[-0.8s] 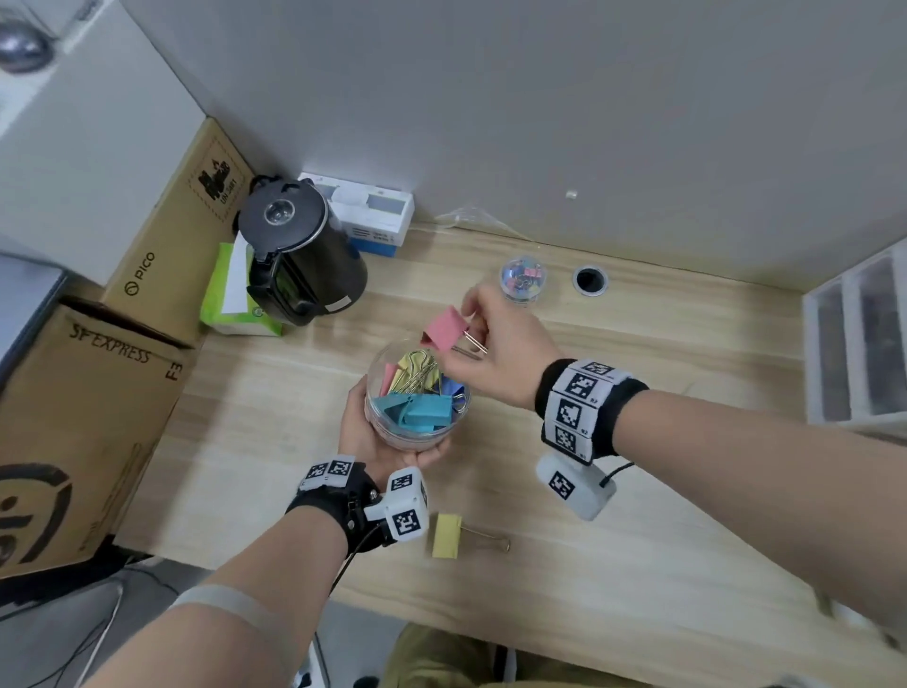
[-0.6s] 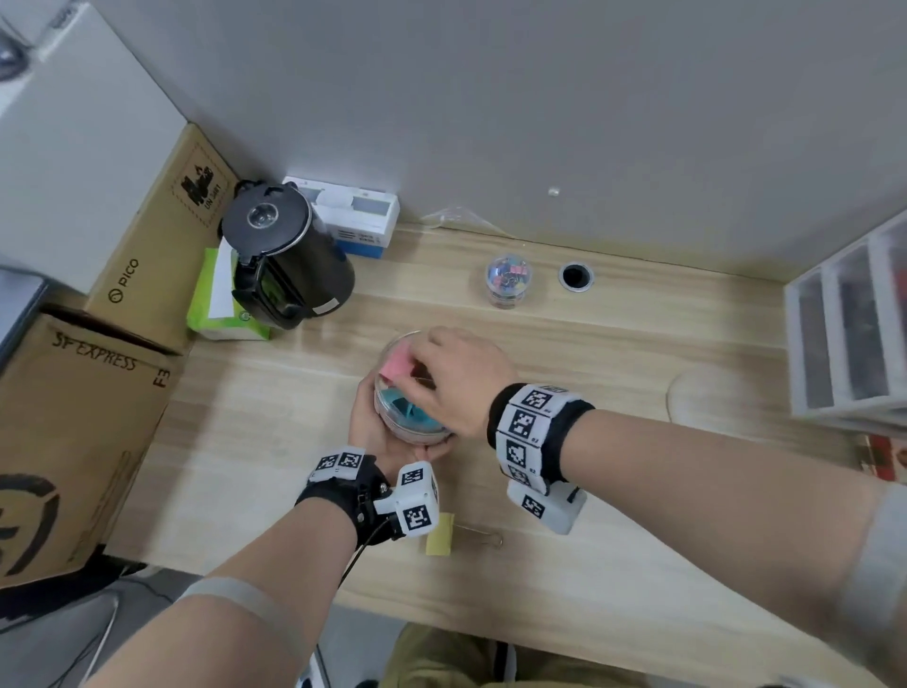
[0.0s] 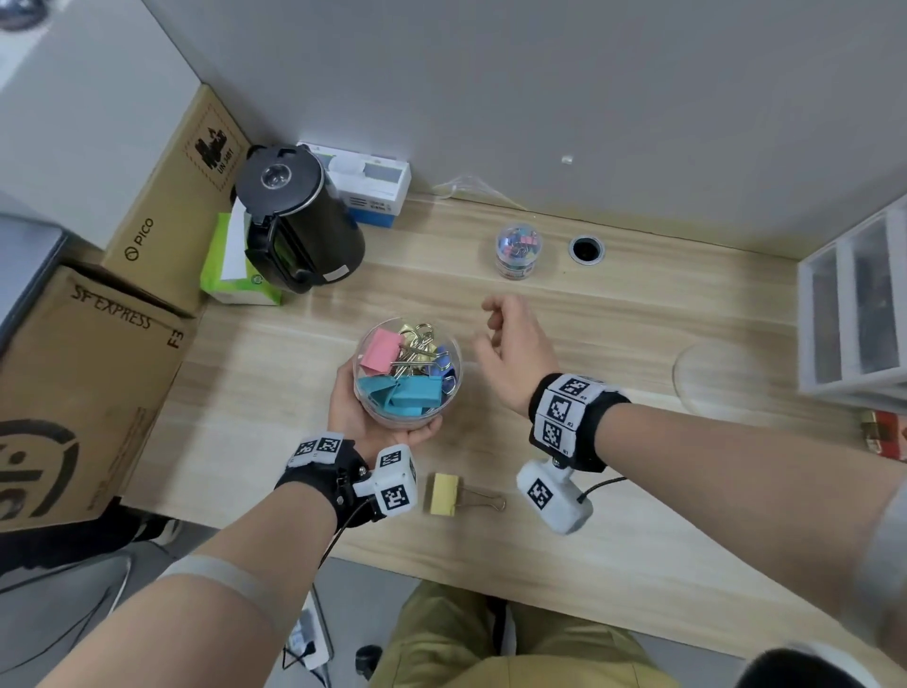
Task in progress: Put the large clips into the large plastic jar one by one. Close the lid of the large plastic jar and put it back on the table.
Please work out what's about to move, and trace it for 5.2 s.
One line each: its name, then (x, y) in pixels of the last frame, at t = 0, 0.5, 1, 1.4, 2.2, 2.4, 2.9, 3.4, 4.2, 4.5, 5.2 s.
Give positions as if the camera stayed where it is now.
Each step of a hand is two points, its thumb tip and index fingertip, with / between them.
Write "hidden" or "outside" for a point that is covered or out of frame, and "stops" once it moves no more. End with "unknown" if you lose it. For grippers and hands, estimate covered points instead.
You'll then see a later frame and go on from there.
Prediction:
large clear plastic jar: (407, 376) (396, 411) (425, 391) (452, 385) (470, 400) (479, 392) (535, 376) (544, 361) (528, 355) (537, 355) (554, 360)
large pink binder clip: (380, 350) (367, 395) (396, 370) (432, 357) (475, 351) (486, 349) (514, 345) (525, 333) hidden hidden hidden
large yellow binder clip: (446, 495) (447, 502) (530, 344) (483, 343) (531, 351) (542, 353) (567, 357) (575, 340) hidden hidden hidden
clear round plastic lid: (716, 379) (716, 379) (716, 379) (716, 379) (716, 379) (716, 379) (702, 368) (639, 308) (544, 338) (549, 331) (570, 363)
left hand: (369, 355)/(423, 373) (364, 398)/(418, 407) (396, 377)/(444, 381) (427, 363)/(467, 370) (444, 354)/(493, 385) (462, 342)/(506, 370) (514, 340)/(551, 370) (526, 325)/(557, 357) (512, 316)/(551, 338) (514, 320)/(554, 342) (543, 322)/(550, 320)
right hand: (476, 334)/(483, 307) (454, 521)/(435, 474) (506, 342)/(547, 363) (466, 340)/(505, 327) (484, 365)/(518, 324) (506, 348)/(532, 307) (675, 391)/(729, 337) (629, 328)/(657, 263) (533, 388)/(546, 290) (529, 361)/(560, 288) (591, 305)/(579, 346)

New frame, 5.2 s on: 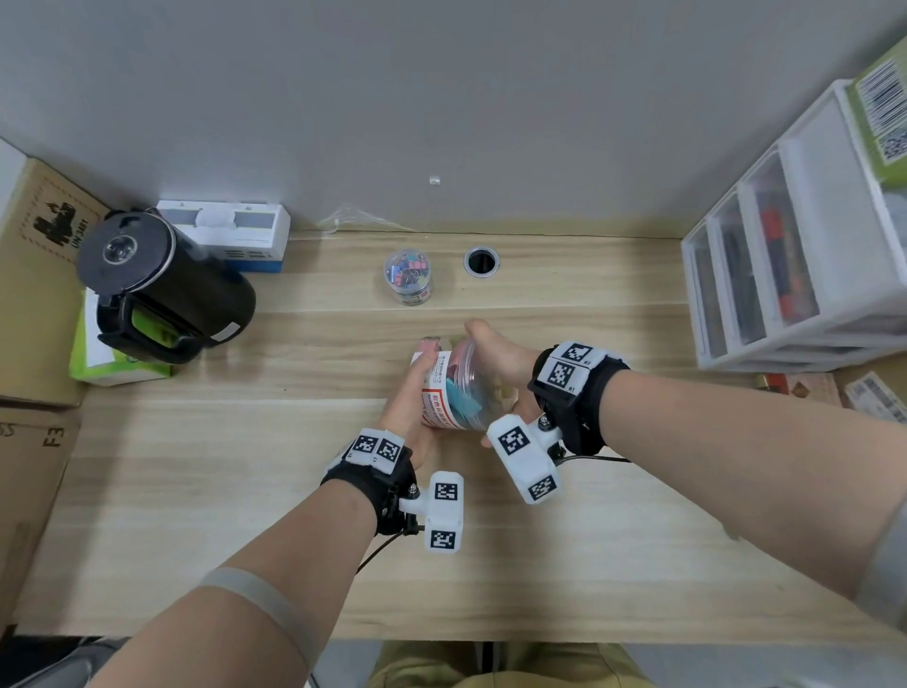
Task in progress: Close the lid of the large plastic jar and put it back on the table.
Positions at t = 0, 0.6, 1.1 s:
large clear plastic jar: (453, 387) (501, 319) (512, 280)
clear round plastic lid: (476, 383) (505, 299) (510, 258)
left hand: (435, 351)/(446, 345) (430, 349)/(448, 364) (373, 371)/(404, 389)
right hand: (475, 327)/(476, 367) (479, 344)/(519, 265) (488, 301)/(523, 224)

